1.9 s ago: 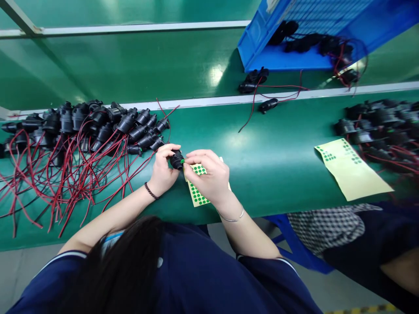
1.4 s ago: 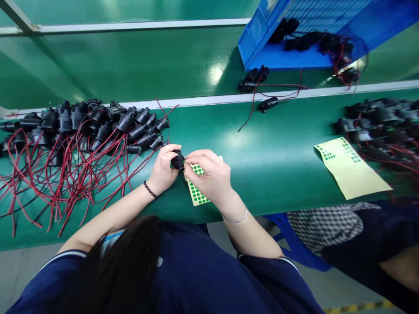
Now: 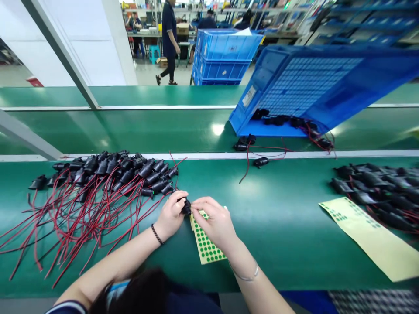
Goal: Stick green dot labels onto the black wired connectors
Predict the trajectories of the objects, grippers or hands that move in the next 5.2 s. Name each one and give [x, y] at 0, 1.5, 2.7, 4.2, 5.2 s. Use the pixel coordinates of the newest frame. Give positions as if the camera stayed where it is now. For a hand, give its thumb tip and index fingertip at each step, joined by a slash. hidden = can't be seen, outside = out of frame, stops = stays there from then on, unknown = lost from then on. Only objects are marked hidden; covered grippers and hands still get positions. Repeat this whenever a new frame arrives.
black connector with red wire: [240, 147] [240, 147] [207, 151] [186, 206] [187, 206]
left hand: [182, 205]/[188, 203] [96, 165]/[88, 169] [182, 203]/[184, 188] [192, 209]/[186, 200] [190, 207]/[183, 203]
right hand: [195, 208]/[190, 212] [254, 162]/[250, 160] [207, 155]/[207, 150] [194, 210]/[196, 213] [193, 210]/[194, 210]

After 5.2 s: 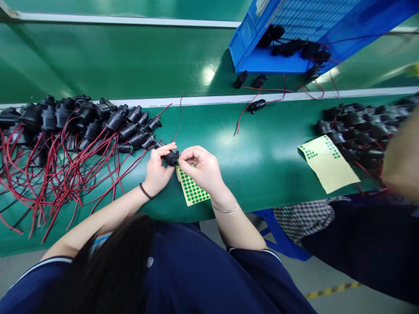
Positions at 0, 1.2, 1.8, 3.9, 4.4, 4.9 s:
black connector with red wire: [172, 158] [173, 161] [174, 164] outside hidden hidden
left hand: [176, 159]/[168, 156] [178, 163]/[169, 158] [179, 165]/[171, 162] outside unknown
right hand: [179, 162]/[180, 161] [183, 165]/[182, 166] [184, 164]/[181, 169] [196, 153]/[194, 152] [255, 107]/[251, 110] [239, 77]/[244, 78]

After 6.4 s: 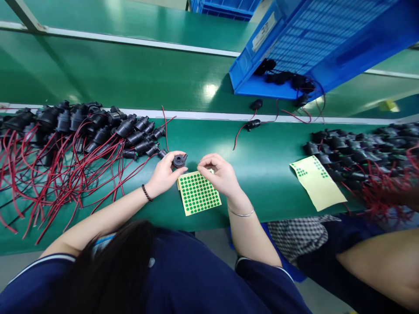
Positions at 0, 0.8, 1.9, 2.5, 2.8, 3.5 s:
black connector with red wire: [178, 161] [179, 166] [182, 168] stops
left hand: [185, 168]/[184, 155] [179, 168]/[181, 162] [181, 170]/[185, 163] stops
right hand: [198, 167]/[198, 169] [185, 171]/[186, 172] [187, 172]/[188, 165] [189, 170]/[192, 163] [192, 171]/[190, 172] [192, 172]/[186, 174]

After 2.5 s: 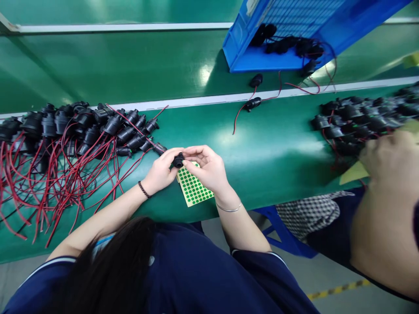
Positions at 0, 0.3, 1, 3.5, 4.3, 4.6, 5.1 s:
black connector with red wire: [252, 104] [252, 104] [252, 104] [238, 97] [171, 152] [172, 155] [170, 155]
left hand: [178, 163]/[184, 154] [178, 160]/[180, 152] [176, 161]/[182, 153] [117, 148]/[112, 132] [184, 157]/[181, 144] [185, 160]/[180, 148] [181, 159]/[177, 150]
right hand: [184, 162]/[187, 154] [188, 163]/[186, 164] [187, 163]/[182, 166] [225, 110]/[236, 96] [204, 159]/[200, 158] [202, 161]/[199, 161] [200, 163]/[199, 164]

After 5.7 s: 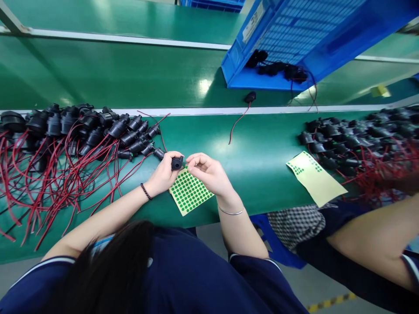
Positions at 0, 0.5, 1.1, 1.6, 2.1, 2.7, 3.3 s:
right hand: [186, 168]/[189, 170] [183, 167]/[184, 168] [182, 168]/[184, 165] [180, 170]/[181, 162] [183, 167]/[183, 160] [185, 166]/[183, 170] [185, 168]/[179, 170]

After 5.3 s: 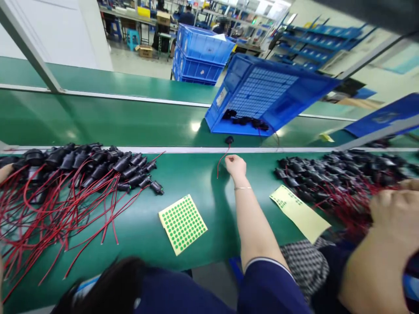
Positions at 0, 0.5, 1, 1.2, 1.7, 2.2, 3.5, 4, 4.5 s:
black connector with red wire: [229, 140] [229, 137] [198, 130] [206, 118] [147, 160] [162, 183] [165, 192] [166, 193] [168, 194]
right hand: [226, 159]/[224, 158] [226, 136]/[230, 137] [208, 121]/[204, 130] [197, 123]/[193, 129] [161, 169]/[158, 155] [185, 199]/[182, 198] [171, 196]/[172, 194] [171, 197]/[176, 194] [173, 198]/[177, 195]

